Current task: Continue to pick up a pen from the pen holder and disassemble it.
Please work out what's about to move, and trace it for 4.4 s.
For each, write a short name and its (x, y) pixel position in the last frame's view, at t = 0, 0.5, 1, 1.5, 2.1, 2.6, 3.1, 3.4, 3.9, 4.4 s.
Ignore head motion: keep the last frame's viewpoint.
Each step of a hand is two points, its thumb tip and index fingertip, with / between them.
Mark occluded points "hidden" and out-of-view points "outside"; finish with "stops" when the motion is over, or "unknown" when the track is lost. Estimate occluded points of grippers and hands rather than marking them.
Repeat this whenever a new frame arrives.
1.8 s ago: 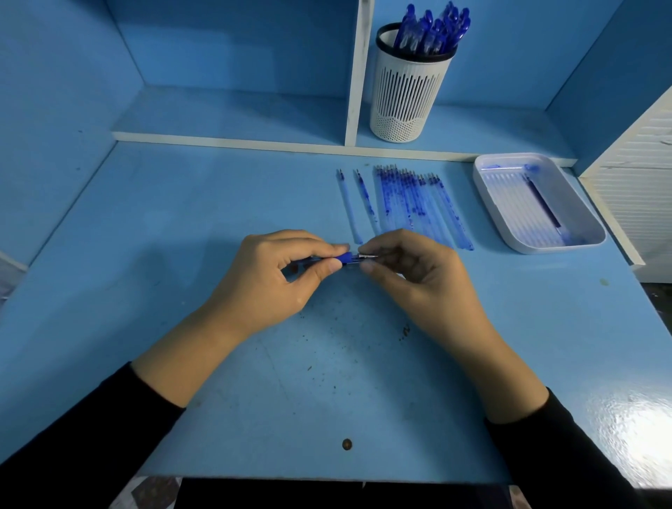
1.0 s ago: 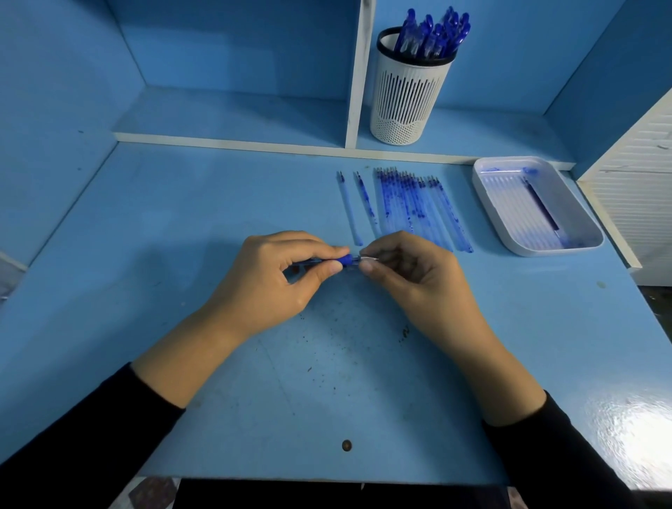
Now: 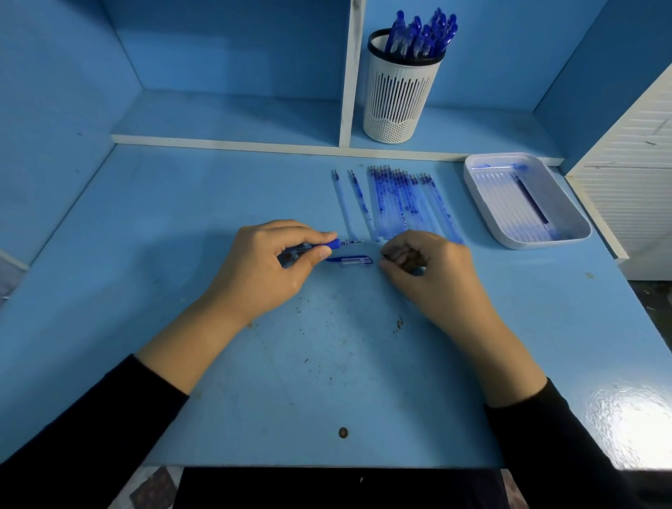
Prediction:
pen barrel with blue grip: (302, 249) (312, 252) (311, 239) (303, 229) (303, 182) (305, 189) (348, 182) (382, 177) (387, 185) (385, 184)
empty clear pen refill: (346, 242) (357, 245) (404, 206) (444, 168) (373, 194) (372, 213) hidden hidden hidden hidden
full dark blue pen refill: (530, 198) (530, 198) (530, 198) (530, 198) (530, 198) (530, 198) (530, 198) (530, 198) (520, 186) (482, 158)
left hand: (326, 248)/(331, 235) (334, 249)/(340, 240) (332, 235)/(338, 221) (325, 226)/(331, 211) (319, 179)/(323, 164) (323, 184)/(328, 170) (366, 179)/(373, 164) (404, 171)/(411, 157) (405, 182)/(413, 165) (406, 180)/(412, 163)
right hand: (386, 264)/(385, 257) (361, 257)/(363, 241) (436, 207)/(444, 196) (469, 163)/(479, 145) (373, 177)/(360, 162) (366, 183)/(359, 171) (476, 172)/(468, 175) (536, 199)/(531, 197) (531, 196)/(509, 183) (483, 159)/(488, 153)

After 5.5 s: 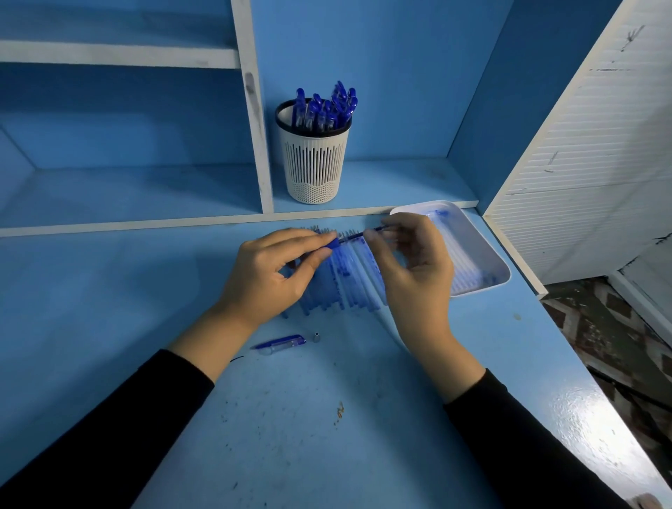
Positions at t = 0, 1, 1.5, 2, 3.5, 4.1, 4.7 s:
pen barrel with blue grip: (301, 257) (243, 294) (230, 315) (243, 326) (242, 326) (244, 324) (218, 318)
small metal pen tip: (315, 337) (316, 336) (310, 294) (292, 313) (291, 314) (299, 311) (271, 303)
full dark blue pen refill: (362, 234) (275, 291) (263, 312) hidden hidden hidden hidden
left hand: (323, 246)/(327, 230) (263, 287)/(266, 269) (252, 307)/(257, 291) (265, 317)/(272, 301) (266, 317)/(272, 300) (268, 317)/(270, 302) (244, 316)/(247, 298)
right hand: (372, 234)/(383, 224) (318, 338)/(311, 325) (318, 302)/(316, 292) (298, 322)/(295, 312) (293, 321)/(294, 306) (300, 315)/(295, 311) (299, 348)/(293, 334)

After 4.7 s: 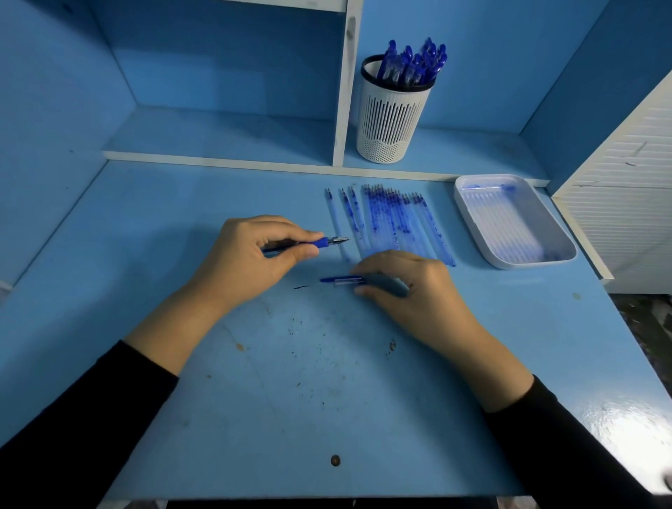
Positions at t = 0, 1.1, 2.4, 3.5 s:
pen barrel with blue grip: (294, 246) (304, 254) (418, 206) (420, 60)
clear blue pen cap: (344, 280) (357, 252) (457, 189) (435, 32)
left hand: (316, 247)/(320, 232) (327, 254)/(330, 243) (314, 214)/(306, 188) (317, 213)/(302, 195)
right hand: (360, 285)/(356, 272) (362, 258)/(362, 240) (463, 199)/(478, 175) (437, 42)/(434, 32)

